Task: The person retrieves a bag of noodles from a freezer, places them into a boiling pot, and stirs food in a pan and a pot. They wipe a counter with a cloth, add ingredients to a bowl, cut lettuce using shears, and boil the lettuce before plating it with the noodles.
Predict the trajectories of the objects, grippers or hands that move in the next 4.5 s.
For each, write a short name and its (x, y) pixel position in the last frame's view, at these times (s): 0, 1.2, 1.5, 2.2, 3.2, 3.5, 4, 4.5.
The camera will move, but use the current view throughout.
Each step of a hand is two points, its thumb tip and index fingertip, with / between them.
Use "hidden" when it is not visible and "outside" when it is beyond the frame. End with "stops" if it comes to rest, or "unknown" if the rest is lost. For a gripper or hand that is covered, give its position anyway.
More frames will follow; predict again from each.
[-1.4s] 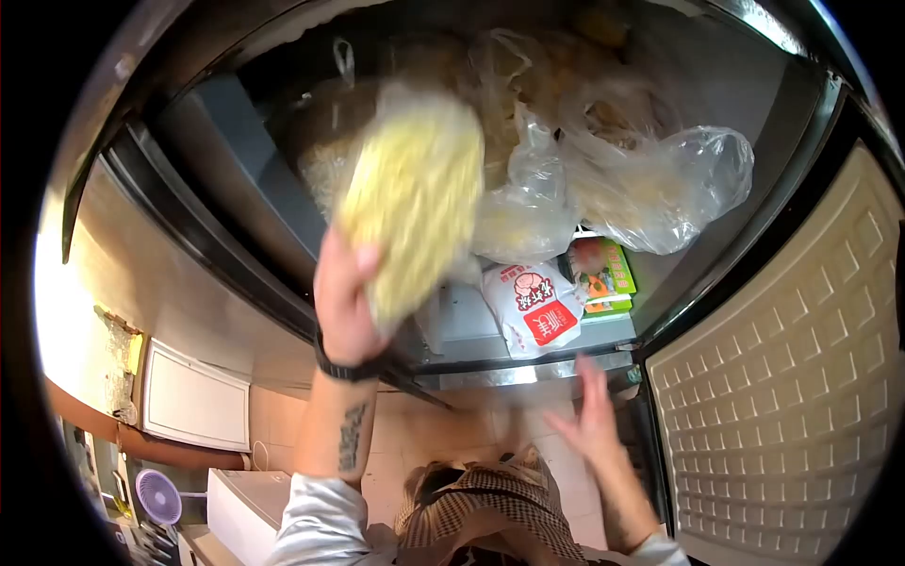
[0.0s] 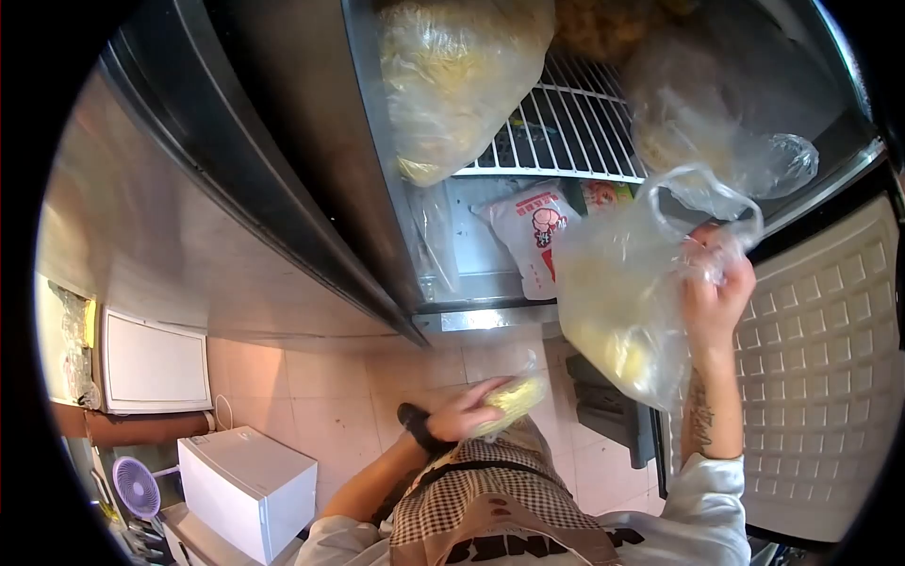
small clear noodle bag: (509, 402) (469, 406) (453, 405) (426, 397) (484, 365) (491, 363) (442, 386) (411, 411)
nearly empty clear carrier bag: (629, 297) (484, 212) (488, 230) stops
white and red food packet: (532, 238) (567, 227) (560, 232) (547, 242) stops
large cloudy bag of noodle portions: (455, 78) (455, 78) (455, 78) (446, 34) (583, 60) (582, 67) (624, 32) (624, 32)
left hand: (501, 413)/(512, 382) (458, 415)/(462, 396) (443, 408)/(448, 390) (410, 406)/(418, 385) (473, 367)/(478, 359) (479, 367)/(483, 358) (425, 398)/(428, 379) (393, 422)/(399, 404)
right hand: (694, 253)/(687, 248) (522, 222)/(553, 189) (548, 252)/(555, 235) (509, 29)/outside outside outside (299, 7)/(296, 4) (292, 9)/(293, 5)

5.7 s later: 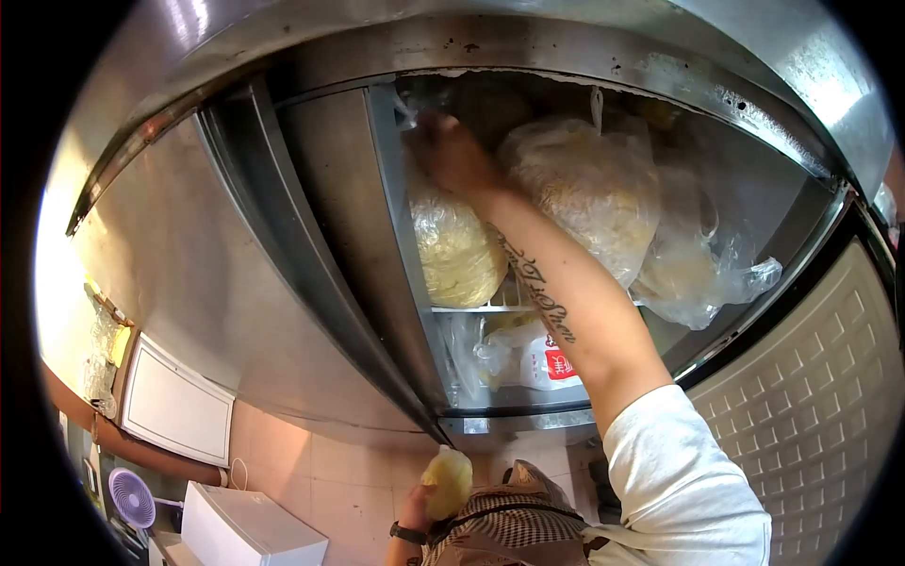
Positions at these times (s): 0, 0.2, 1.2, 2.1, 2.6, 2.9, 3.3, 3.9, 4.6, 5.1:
small clear noodle bag: (447, 483) (444, 482) (530, 496) outside outside hidden hidden hidden hidden hidden
steel freezer door with beige lining: (799, 396) (799, 396) (774, 425) (529, 434) (529, 434) (529, 434) hidden hidden hidden hidden
left hand: (428, 488)/(441, 482) (425, 488)/(438, 481) (511, 510)/(524, 485) outside outside outside unknown
right hand: (411, 139)/(413, 127) (432, 148)/(442, 116) outside outside outside unknown

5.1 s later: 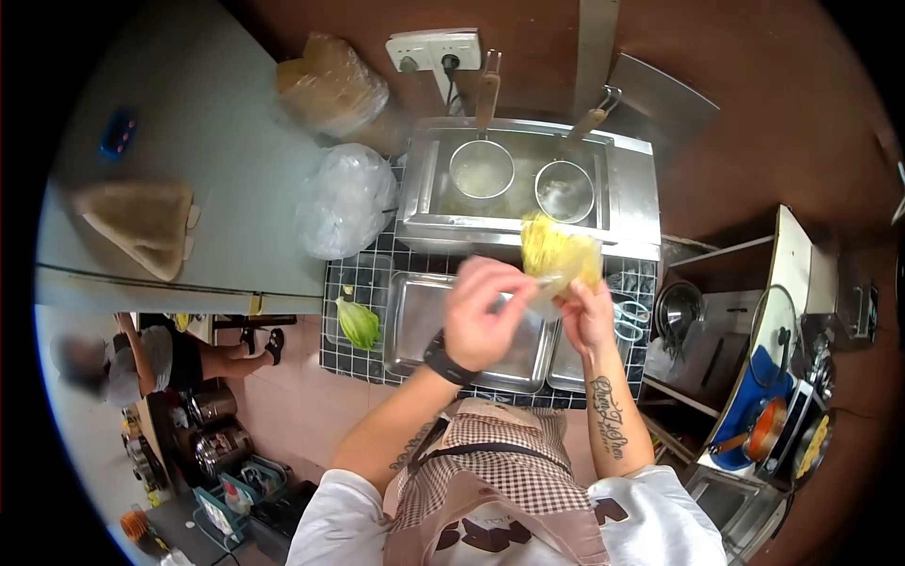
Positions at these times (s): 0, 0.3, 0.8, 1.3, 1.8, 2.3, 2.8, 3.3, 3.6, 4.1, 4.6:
small clear noodle bag: (560, 258) (490, 170) (477, 142) (467, 128) (379, 296) (336, 209) hidden hidden hidden hidden hidden
noodle strainer basket with wooden handle: (482, 168) (482, 168) (482, 168) (472, 174) (460, 179) (460, 190) stops
left hand: (525, 285)/(523, 280) (525, 227)/(521, 222) (491, 140)/(474, 125) (470, 152)/(447, 110) (357, 295)/(352, 291) (332, 204)/(327, 203) (357, 232)/(360, 225) (328, 215)/(328, 201) (401, 331)/(397, 320) (604, 454)/(597, 439) (609, 380)/(592, 361)
right hand: (576, 281)/(571, 258) (508, 176)/(526, 168) (496, 160)/(502, 149) (489, 120)/(486, 127) (456, 104)/(467, 100) (450, 127)/(456, 96) (425, 416)/(436, 402) (521, 467)/(530, 461) (635, 501)/(634, 499) (775, 448)/(773, 444) (668, 467)/(668, 455)

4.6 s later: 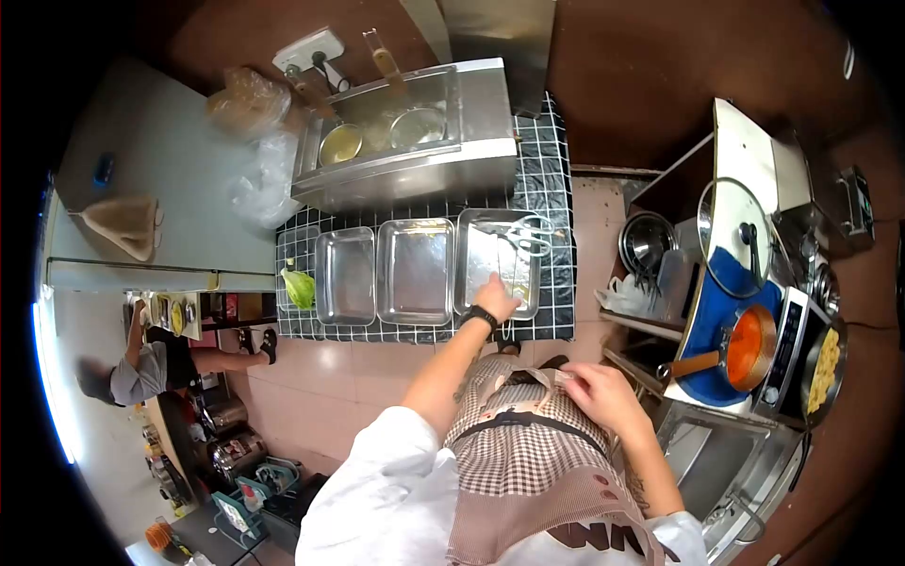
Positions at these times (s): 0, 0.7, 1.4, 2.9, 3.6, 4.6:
metal tongs: (505, 263) (731, 363) (835, 388) (825, 420) (779, 388) (827, 426)
left hand: (518, 301)/(498, 283) (722, 407)/(735, 382) (722, 367)/(726, 353) (720, 368)/(722, 357) (711, 369)/(711, 358) (702, 370)/(702, 362)
right hand: (567, 384)/(567, 368) (738, 384)/(737, 363) (833, 417)/(829, 419) (822, 451)/(821, 448) (786, 417)/(785, 414) (826, 454)/(823, 456)

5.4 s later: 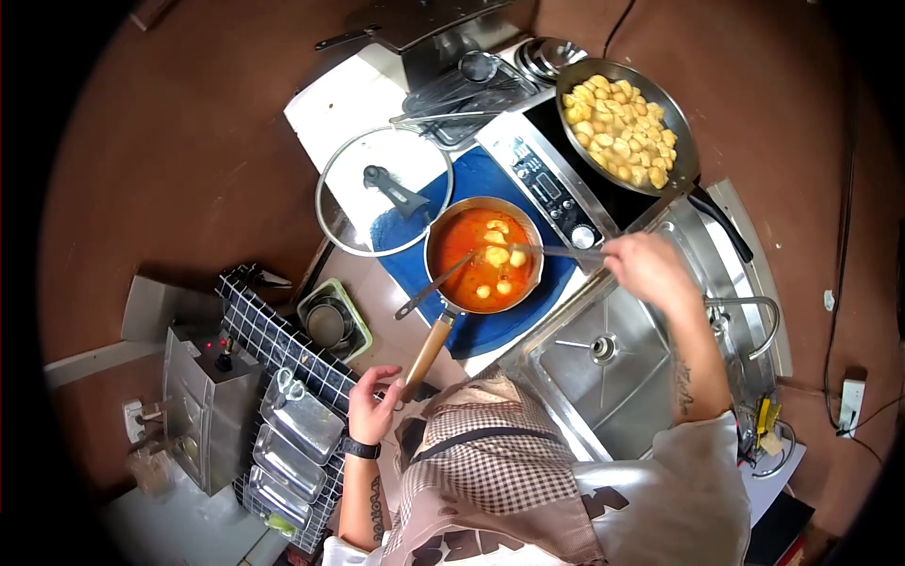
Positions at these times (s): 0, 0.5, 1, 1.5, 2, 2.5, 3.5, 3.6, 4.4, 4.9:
metal tongs: (561, 252) (361, 283) (306, 407) (305, 410) (305, 410) (305, 410) hidden hidden hidden hidden
glass lid with black handle: (385, 191) (385, 191) (385, 191) (382, 190) (360, 181) (627, 121) (621, 125) (626, 128) (626, 128) hidden
wooden-handled saucepan of red soup: (484, 256) (484, 256) (484, 256) (484, 256) (484, 256) (484, 256) (484, 256) (483, 256) (332, 464) outside
left hand: (400, 382)/(396, 370) (371, 408)/(374, 396) (338, 498)/(347, 486) (353, 494)/(357, 491) (362, 486)/(364, 484) (375, 456)/(375, 453) (447, 356)/(446, 354) (452, 361)/(448, 357) (399, 554)/(391, 535) outside
right hand: (613, 258)/(612, 256) (403, 347)/(411, 323) (337, 433)/(327, 406) (346, 227)/(344, 195) (355, 196)/(361, 170) (662, 138)/(670, 114) (672, 138)/(694, 110) (665, 157)/(686, 122) (428, 423)/(423, 413) (406, 527)/(407, 518)

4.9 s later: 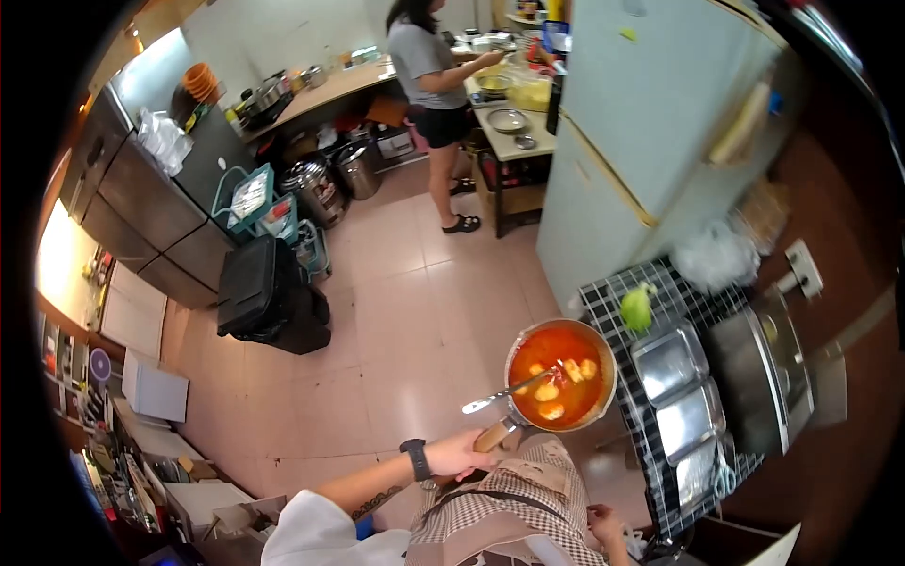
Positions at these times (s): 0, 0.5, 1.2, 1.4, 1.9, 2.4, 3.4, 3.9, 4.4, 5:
wooden-handled saucepan of red soup: (560, 375) (376, 193) (346, 93) (360, 74) (402, 40) (426, 31) (435, 32) stops
blue and red patterned ceramic bowl: hidden hidden hidden (535, 34) (535, 34) (535, 34) (535, 34) (535, 34) (536, 34) (553, 15)
left hand: (496, 460)/(498, 449) (366, 237)/(363, 241) (330, 107)/(329, 110) (343, 86)/(342, 88) (384, 48)/(383, 50) (414, 37)/(413, 39) (412, 42)/(410, 43) (414, 37)/(409, 39) (404, 46)/(404, 46) (403, 47)/(400, 49)
right hand: (586, 512)/(587, 510) (527, 276)/(531, 282) (424, 195)/(427, 201) (418, 169)/(420, 174) (421, 111)/(422, 114) (410, 56)/(412, 58) (441, 32)/(444, 35) (458, 31)/(458, 33) (516, 25)/(524, 22) (532, 1)/(537, 3)

